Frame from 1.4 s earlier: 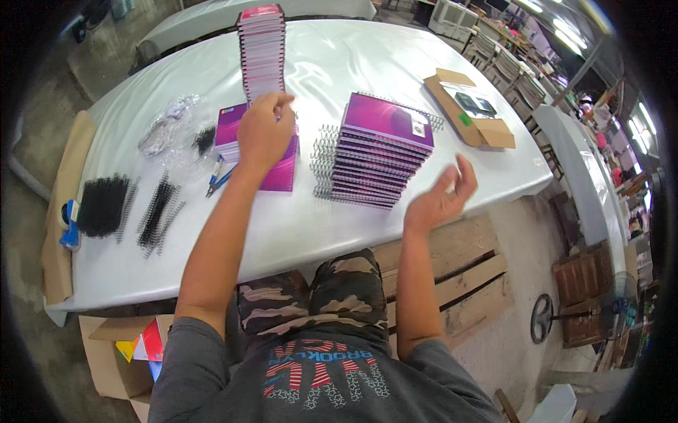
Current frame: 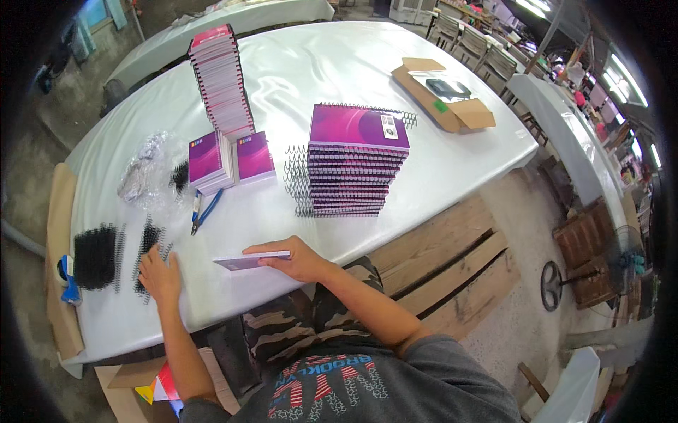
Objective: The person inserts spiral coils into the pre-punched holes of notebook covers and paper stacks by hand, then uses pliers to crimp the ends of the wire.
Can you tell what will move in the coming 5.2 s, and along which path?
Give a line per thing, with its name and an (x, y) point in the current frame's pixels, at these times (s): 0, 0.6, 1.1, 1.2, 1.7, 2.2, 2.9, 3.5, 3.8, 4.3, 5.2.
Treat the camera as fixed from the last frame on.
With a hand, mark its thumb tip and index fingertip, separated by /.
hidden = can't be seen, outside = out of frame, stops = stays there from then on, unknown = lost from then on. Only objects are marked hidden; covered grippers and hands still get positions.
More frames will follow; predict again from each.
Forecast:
small purple notebook: (252, 260) (249, 259) (253, 256) (255, 254) (257, 258) (259, 268) (255, 298) (236, 302) (243, 300) (233, 292) (256, 264)
black spiral coil: hidden (125, 247) (214, 258) (214, 253) (211, 260) (221, 267) (197, 281) (178, 292) (181, 279) (210, 280) (256, 233)
left hand: (168, 256)/(160, 248) (127, 250)/(131, 254) (208, 256)/(211, 267) (206, 252)/(209, 263) (221, 266)/(218, 252) (226, 277)/(221, 253) (272, 325)/(227, 285) (245, 310)/(198, 284) (262, 311)/(235, 287) (235, 294)/(203, 283) (231, 310)/(229, 288)
right hand: (262, 264)/(246, 251) (259, 264)/(247, 250) (265, 259)/(255, 247) (266, 259)/(256, 247) (266, 261)/(256, 250) (266, 270)/(254, 259) (265, 301)/(246, 289) (254, 311)/(236, 297) (252, 305)/(235, 286) (247, 302)/(227, 281) (237, 331)/(215, 277)

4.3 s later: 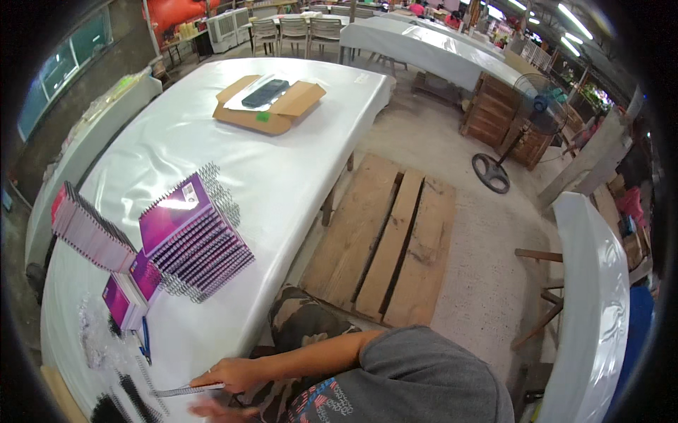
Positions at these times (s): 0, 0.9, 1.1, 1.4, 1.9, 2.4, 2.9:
small purple notebook: (201, 390) (194, 361) (203, 401) (209, 397) (212, 394) (242, 382) (245, 381)
black spiral coil: (180, 391) (173, 341) (191, 392) (189, 389) (202, 383) (234, 370) (228, 372)
left hand: (205, 390)/(174, 398) (199, 407)/(194, 390) (184, 397)/(182, 390) (186, 391)/(184, 388) (193, 395)/(185, 387) (221, 380)/(219, 378) (226, 381)/(224, 376)
right hand: (218, 390)/(191, 385) (212, 420)/(162, 392) (201, 399)/(179, 380) (200, 389)/(193, 376) (205, 393)/(203, 383) (233, 378)/(228, 366) (235, 374)/(226, 367)

